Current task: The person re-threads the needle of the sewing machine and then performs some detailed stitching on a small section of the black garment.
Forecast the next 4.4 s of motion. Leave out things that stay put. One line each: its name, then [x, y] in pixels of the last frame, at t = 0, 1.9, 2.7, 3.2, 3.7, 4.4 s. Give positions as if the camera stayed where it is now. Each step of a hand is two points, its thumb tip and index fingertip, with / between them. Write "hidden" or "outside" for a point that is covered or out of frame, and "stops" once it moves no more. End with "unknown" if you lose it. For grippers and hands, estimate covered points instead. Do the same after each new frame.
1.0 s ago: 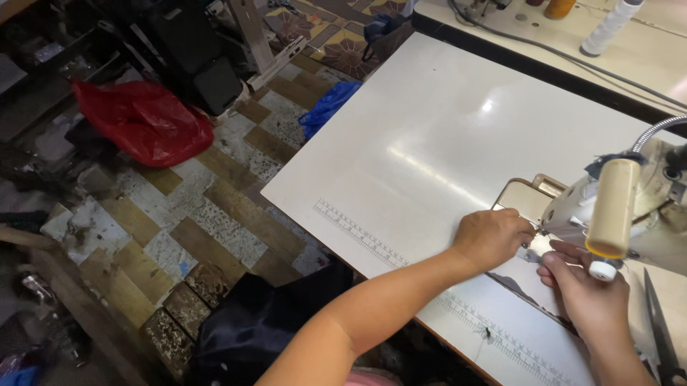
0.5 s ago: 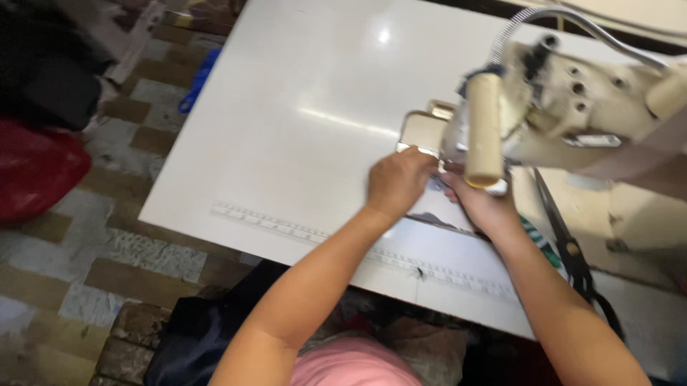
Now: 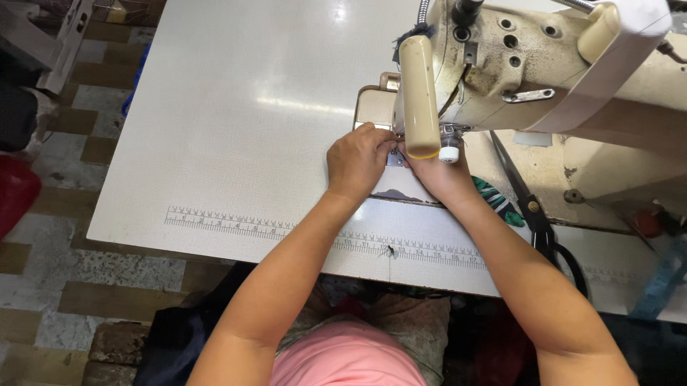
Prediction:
thin dark sewing thread: hidden [398, 165] [404, 182] [411, 211] [425, 251] hidden
left hand: [389, 142]/[392, 140] [424, 198]/[410, 209] [428, 239]/[413, 240] [439, 313]/[464, 294] [382, 251]/[382, 249] [314, 193]/[317, 183]

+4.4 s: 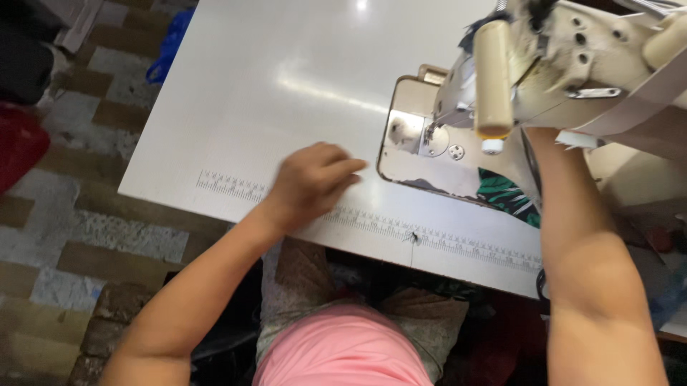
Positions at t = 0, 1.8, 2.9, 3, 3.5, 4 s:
black garment: [222, 332] [222, 332] [222, 332] [222, 332] [222, 332] outside
brown-framed eyeglasses: hidden hidden [421, 316] [426, 338] [595, 216] hidden
left hand: [357, 175]/[362, 165] [195, 328]/[170, 313] [418, 348]/[413, 289] [423, 383]/[436, 324] [225, 362]/[214, 312] [74, 335]/[66, 301]
right hand: [531, 89]/[541, 63] outside [463, 306]/[448, 295] [471, 312]/[455, 301] [625, 256]/[630, 246] [547, 247]/[547, 233]

